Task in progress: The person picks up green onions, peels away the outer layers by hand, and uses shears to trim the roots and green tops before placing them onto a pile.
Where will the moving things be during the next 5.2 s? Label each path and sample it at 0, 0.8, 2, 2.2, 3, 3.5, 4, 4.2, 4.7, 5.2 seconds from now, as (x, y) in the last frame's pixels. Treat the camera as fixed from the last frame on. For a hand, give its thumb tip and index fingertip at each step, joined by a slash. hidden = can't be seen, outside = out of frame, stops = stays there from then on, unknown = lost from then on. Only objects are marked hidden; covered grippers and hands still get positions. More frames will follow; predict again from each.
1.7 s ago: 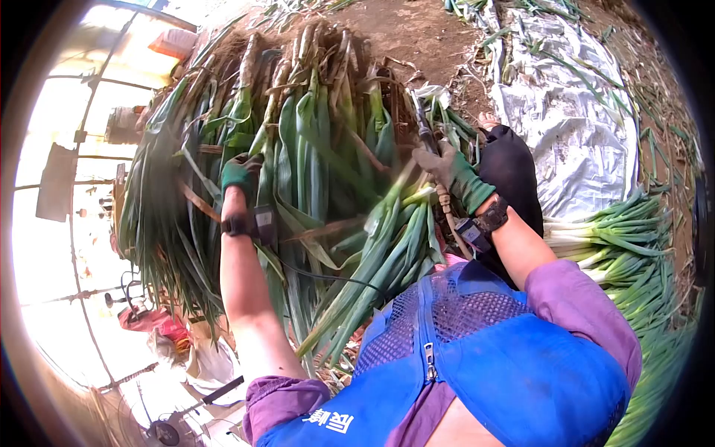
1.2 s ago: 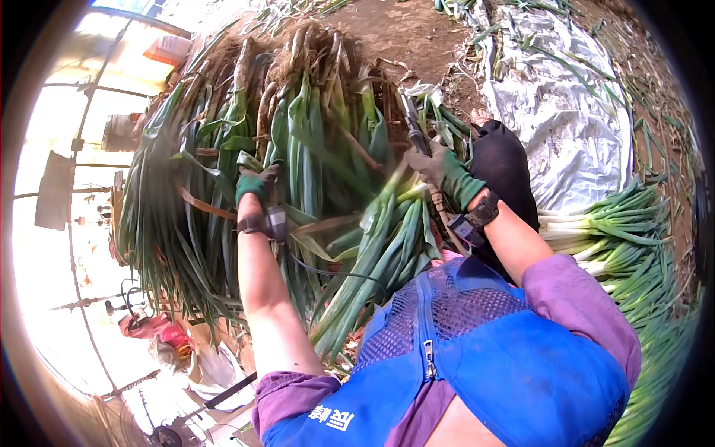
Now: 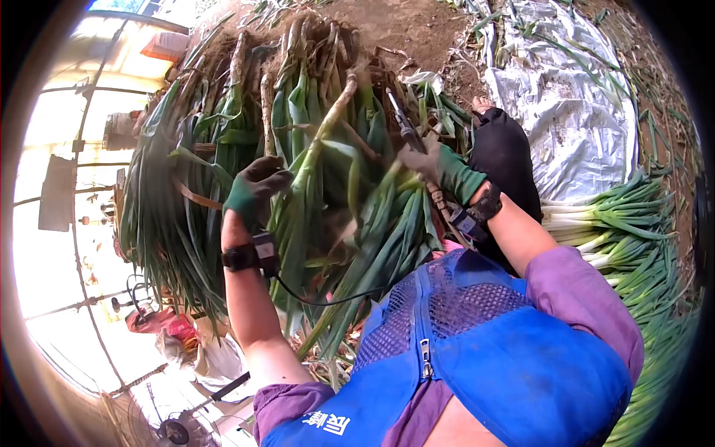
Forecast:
metal trimming tool with hose: (409, 134) (397, 196) (403, 158) (395, 180) (409, 159) (400, 142) (415, 140) (416, 116) (456, 113) hidden
large green onions with muddy roots: (299, 184) (337, 149) (349, 157) (347, 167) (357, 174) (360, 179) (335, 164) (333, 131) (336, 184) (344, 166)
left hand: (289, 176)/(283, 158) (341, 160)/(338, 162) (345, 161)/(348, 170) (343, 175)/(347, 182) (361, 181)/(360, 184) (364, 189)/(357, 191) (336, 167)/(340, 167) (324, 125)/(330, 119) (340, 195)/(321, 184) (344, 162)/(334, 156)
right hand: (402, 158)/(412, 148) (407, 226)/(417, 218) (394, 181)/(406, 184) (401, 205)/(409, 200) (402, 177)/(416, 183) (396, 159)/(402, 162) (407, 161)/(419, 165) (412, 141)/(418, 149) (446, 131)/(473, 118) (406, 186)/(405, 182)

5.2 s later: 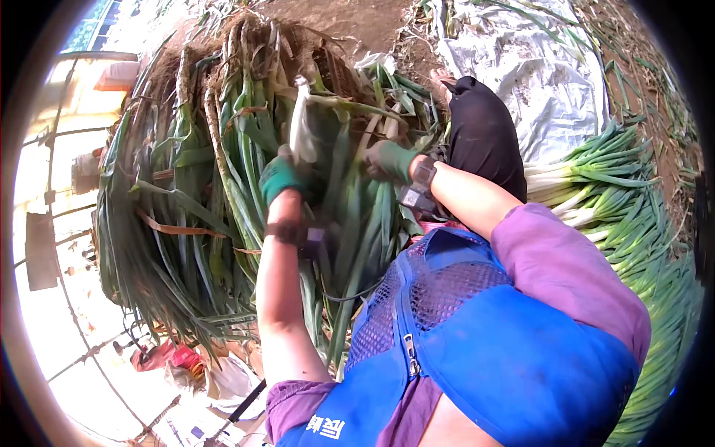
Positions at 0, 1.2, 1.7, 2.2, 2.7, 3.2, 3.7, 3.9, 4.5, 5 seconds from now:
large green onions with muddy roots: (302, 165) (244, 201) (259, 221) (270, 249) (260, 246) (283, 241) (290, 242) (273, 265) (272, 192) (379, 74)
left hand: (301, 162)/(290, 157) (235, 167)/(246, 167) (270, 236)/(274, 179) (275, 272)/(291, 231) (265, 257)/(279, 220) (291, 253)/(302, 220) (301, 261)/(304, 230) (283, 278)/(291, 252) (275, 172)/(286, 149) (309, 207)/(321, 203)
right hand: (371, 173)/(370, 170) (285, 147)/(286, 148) outside outside (558, 73)/(565, 71) (538, 93)/(545, 96) (298, 40)/(287, 34) outside (261, 87)/(210, 95) unknown

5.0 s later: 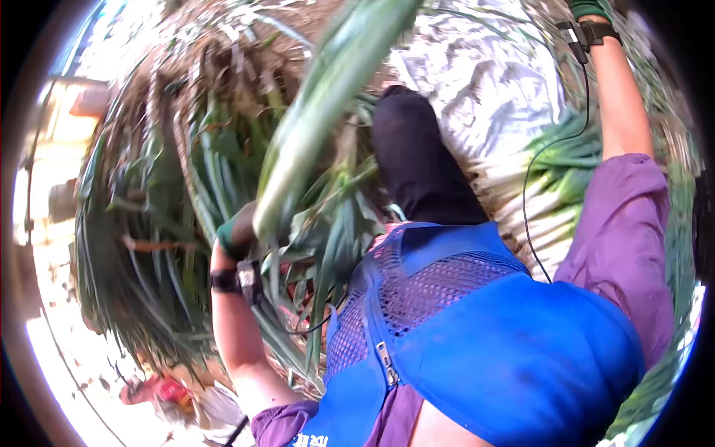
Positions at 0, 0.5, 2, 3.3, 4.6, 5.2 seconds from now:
large green onions with muddy roots: (330, 84) (554, 129) hidden hidden hidden hidden
bunch of green onions: (341, 207) (341, 207) (321, 192) (256, 195) (205, 219) (215, 223)
left hand: (273, 212)/(284, 208) (301, 160)/(304, 158) (316, 184)/(315, 187) (237, 167)/(236, 152) (205, 191)/(215, 156) (211, 195)/(223, 172)

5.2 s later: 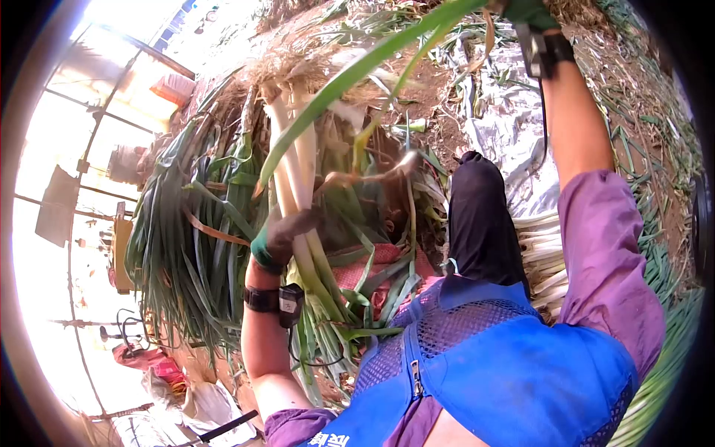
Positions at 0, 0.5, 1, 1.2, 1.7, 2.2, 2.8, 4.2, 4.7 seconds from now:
bunch of green onions: (304, 229) (338, 211) (342, 195) (323, 258) (295, 238) (289, 258) (177, 286) (167, 243) (127, 179)
left hand: (308, 206)/(318, 192) (352, 203)/(354, 186) (349, 219)/(359, 210) (329, 271)/(333, 244) (308, 230)/(320, 222) (301, 237)/(306, 211) (127, 219)/(133, 207) (59, 216)/(53, 198) (40, 257)/(47, 252)
right hand: outside (351, 85)/(355, 64) (390, 31)/(383, 17) outside (360, 146)/(354, 150) (346, 196)/(343, 198) (328, 206)/(320, 197) (303, 258)/(284, 244) (247, 233)/(240, 188)

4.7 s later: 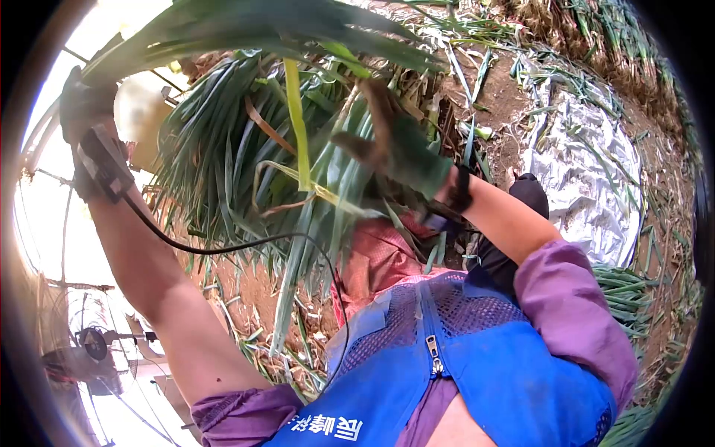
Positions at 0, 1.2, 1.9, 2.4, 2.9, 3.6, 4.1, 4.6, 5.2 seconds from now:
bunch of green onions: (235, 28) hidden (614, 151) (606, 257) (587, 238) (594, 235) stops
thin green onion: hidden hidden hidden (449, 250) (449, 250) (469, 234) (456, 228) (446, 153) (441, 118)
left hand: (86, 69)/(94, 70) (301, 24)/outside (549, 103)/(585, 115) (469, 136)/(482, 122) (441, 237)/(445, 232) (449, 258)/(455, 261) (443, 236)/(448, 235) (440, 116)/(448, 121) (435, 67)/(475, 83)
right hand: (342, 124)/(359, 82) (401, 8)/outside (521, 172)/(531, 161) (589, 237)/(582, 236) (560, 232)/(552, 235) (566, 190)/(564, 187) (462, 193)/(457, 192) (453, 162)/(452, 152) (466, 25)/(480, 11)

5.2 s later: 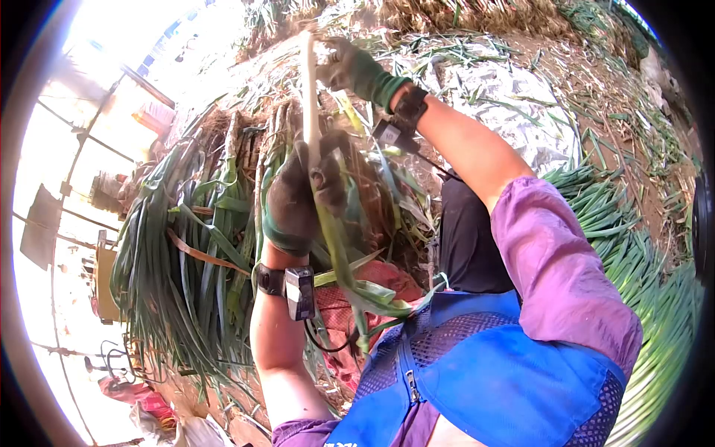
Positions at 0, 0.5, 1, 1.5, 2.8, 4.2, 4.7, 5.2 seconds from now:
metal trimming tool with hose: hidden hidden hidden hidden (374, 210) (384, 232) (395, 263) (390, 271)
thin green onion: (321, 196) (285, 195) (396, 153) (585, 159) hidden hidden hidden hidden
green onion with long brown stem: (258, 196) (258, 196) (258, 196) (258, 196) (258, 196) (340, 241) (342, 245) (341, 248)
left hand: (294, 146)/(340, 136) (235, 141)/(266, 125) (367, 130)/(375, 119) (421, 258)/(419, 264) (391, 256)/(385, 251) (354, 239)/(334, 241) (345, 247)/(340, 245) (341, 248)/(337, 245)
right hand: (317, 73)/(325, 49) (354, 92)/(357, 60) (423, 71)/(412, 62) (577, 168)/(576, 172) (367, 229)/(366, 221) (390, 253)/(395, 249) (421, 290)/(416, 273) (413, 295)/(409, 278)

